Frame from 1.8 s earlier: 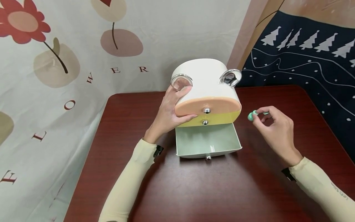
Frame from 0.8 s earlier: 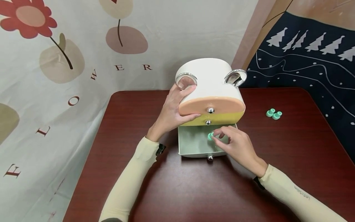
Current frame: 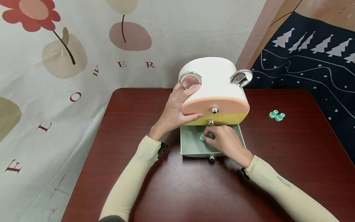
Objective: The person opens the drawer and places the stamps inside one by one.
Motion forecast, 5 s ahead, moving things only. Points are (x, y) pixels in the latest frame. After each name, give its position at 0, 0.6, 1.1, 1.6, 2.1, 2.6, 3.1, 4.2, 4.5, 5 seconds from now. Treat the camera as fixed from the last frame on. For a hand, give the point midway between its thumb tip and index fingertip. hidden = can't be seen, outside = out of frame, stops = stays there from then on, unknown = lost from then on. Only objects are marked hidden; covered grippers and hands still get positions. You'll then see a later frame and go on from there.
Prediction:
mint green stamp: (273, 114) (273, 114) (273, 114) (273, 114) (273, 114) (273, 114) (273, 114) (271, 117) (268, 121) (266, 124)
right hand: (200, 138) (203, 138) (221, 133) (242, 128) (254, 121) (264, 118) (271, 113) (268, 115) (265, 118) (261, 122)

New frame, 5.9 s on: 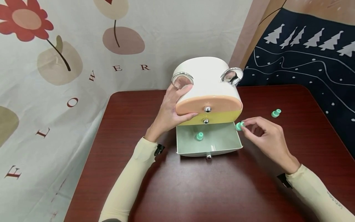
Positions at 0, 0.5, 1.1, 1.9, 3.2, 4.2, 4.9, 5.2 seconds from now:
mint green stamp: (239, 126) (225, 130) (211, 133) stops
right hand: (239, 128) (224, 132) (211, 135) (205, 136) (241, 119) (267, 113) (273, 113) (273, 114)

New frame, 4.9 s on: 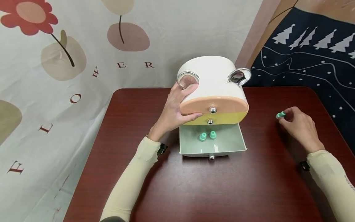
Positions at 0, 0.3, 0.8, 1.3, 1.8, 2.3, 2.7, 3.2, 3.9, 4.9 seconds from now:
mint green stamp: (280, 115) (278, 117) (275, 123) (269, 129) (263, 127) (252, 127) (235, 130) (220, 139) (209, 143) (208, 142)
right hand: (279, 116) (278, 116) (275, 121) (268, 127) (261, 126) (250, 127) (232, 132) (217, 140) (205, 144) (212, 153)

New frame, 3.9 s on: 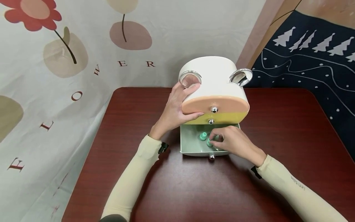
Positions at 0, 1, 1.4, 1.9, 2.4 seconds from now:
right hand: (206, 143) (213, 152) (208, 161) (207, 163) (207, 155)

